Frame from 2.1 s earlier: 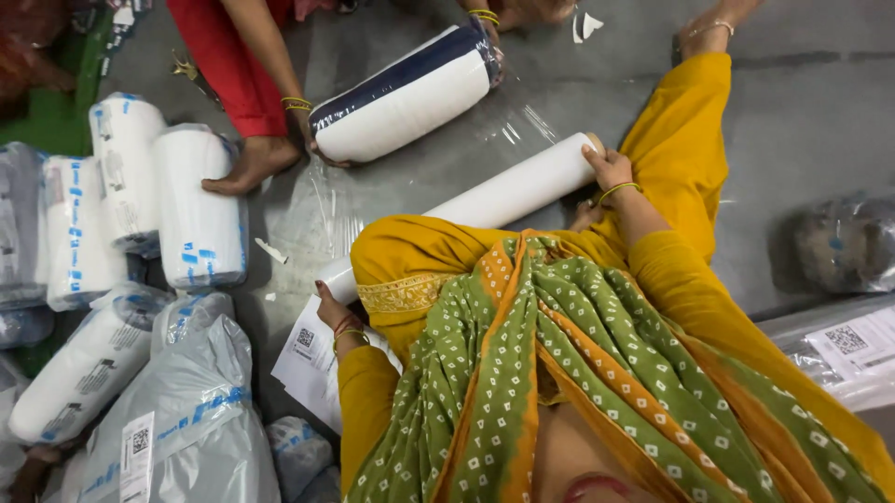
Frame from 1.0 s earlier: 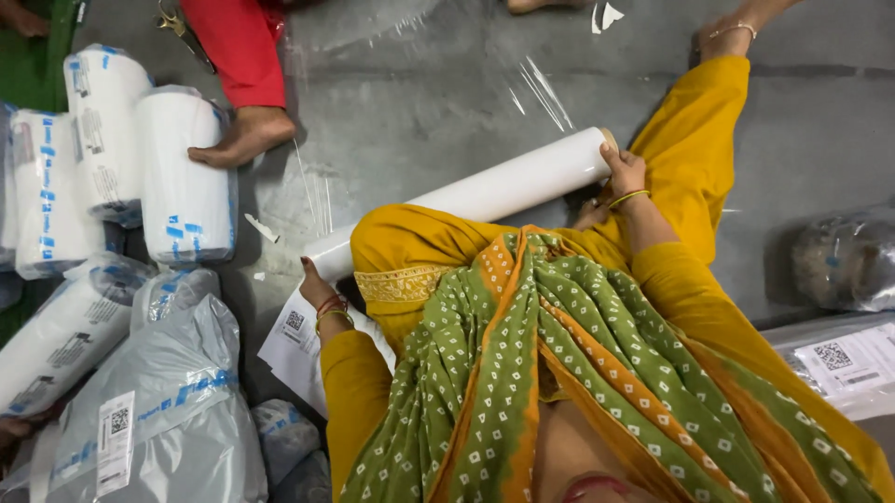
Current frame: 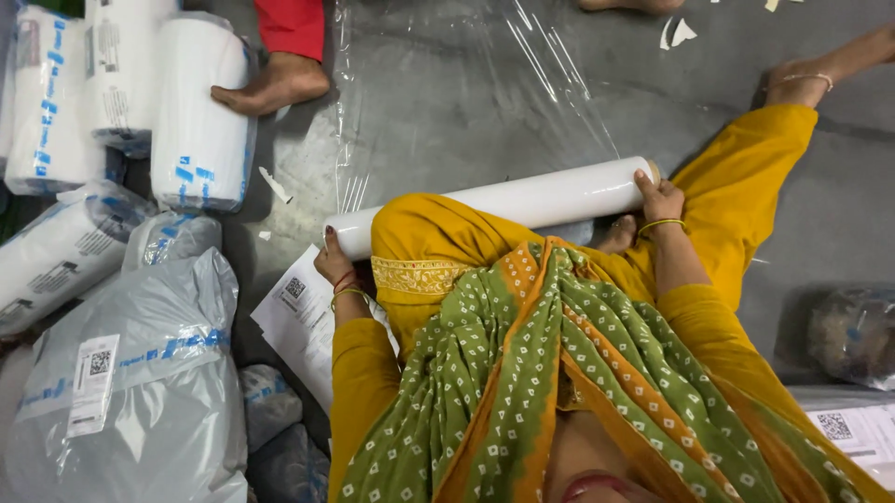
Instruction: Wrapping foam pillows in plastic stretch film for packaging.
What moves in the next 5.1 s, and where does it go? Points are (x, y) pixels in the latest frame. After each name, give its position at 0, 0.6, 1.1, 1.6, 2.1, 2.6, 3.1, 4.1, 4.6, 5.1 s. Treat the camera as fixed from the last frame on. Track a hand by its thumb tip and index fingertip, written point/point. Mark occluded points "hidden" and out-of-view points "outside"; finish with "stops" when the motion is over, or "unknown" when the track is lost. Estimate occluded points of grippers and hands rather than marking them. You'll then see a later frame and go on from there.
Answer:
right hand: (639, 170)/(641, 182) (611, 208)/(649, 176) (614, 218)/(671, 181) (609, 217)/(658, 184) (633, 178)/(644, 180) (635, 179)/(642, 181) (634, 178)/(642, 179) (636, 176)/(642, 175) (638, 185)/(643, 185) (635, 183)/(641, 184)

